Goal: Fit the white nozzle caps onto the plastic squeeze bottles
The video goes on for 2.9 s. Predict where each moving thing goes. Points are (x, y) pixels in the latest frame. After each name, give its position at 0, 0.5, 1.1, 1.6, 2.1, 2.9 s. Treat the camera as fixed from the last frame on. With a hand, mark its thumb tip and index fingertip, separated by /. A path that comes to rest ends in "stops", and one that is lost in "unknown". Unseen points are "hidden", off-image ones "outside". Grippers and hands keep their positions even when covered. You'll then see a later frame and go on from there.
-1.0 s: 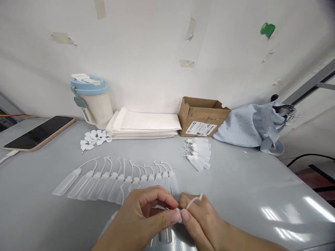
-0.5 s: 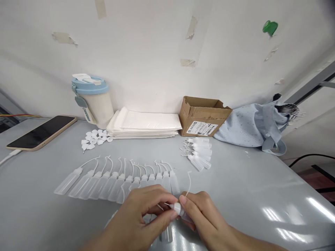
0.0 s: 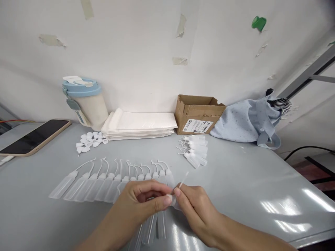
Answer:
translucent plastic squeeze bottle: (178, 203) (178, 209) (179, 206) (175, 200) (167, 156) (170, 169)
white nozzle cap: (170, 199) (168, 206) (171, 202) (168, 196) (162, 152) (164, 167)
left hand: (173, 199)/(174, 197) (172, 209)/(171, 215) (171, 207)/(175, 205) (169, 198)/(168, 205) (164, 155)/(163, 160) (164, 163)/(160, 183)
right hand: (176, 189)/(185, 209) (177, 201)/(177, 221) (178, 196)/(187, 214) (173, 189)/(181, 207) (165, 152)/(173, 163) (166, 159)/(174, 173)

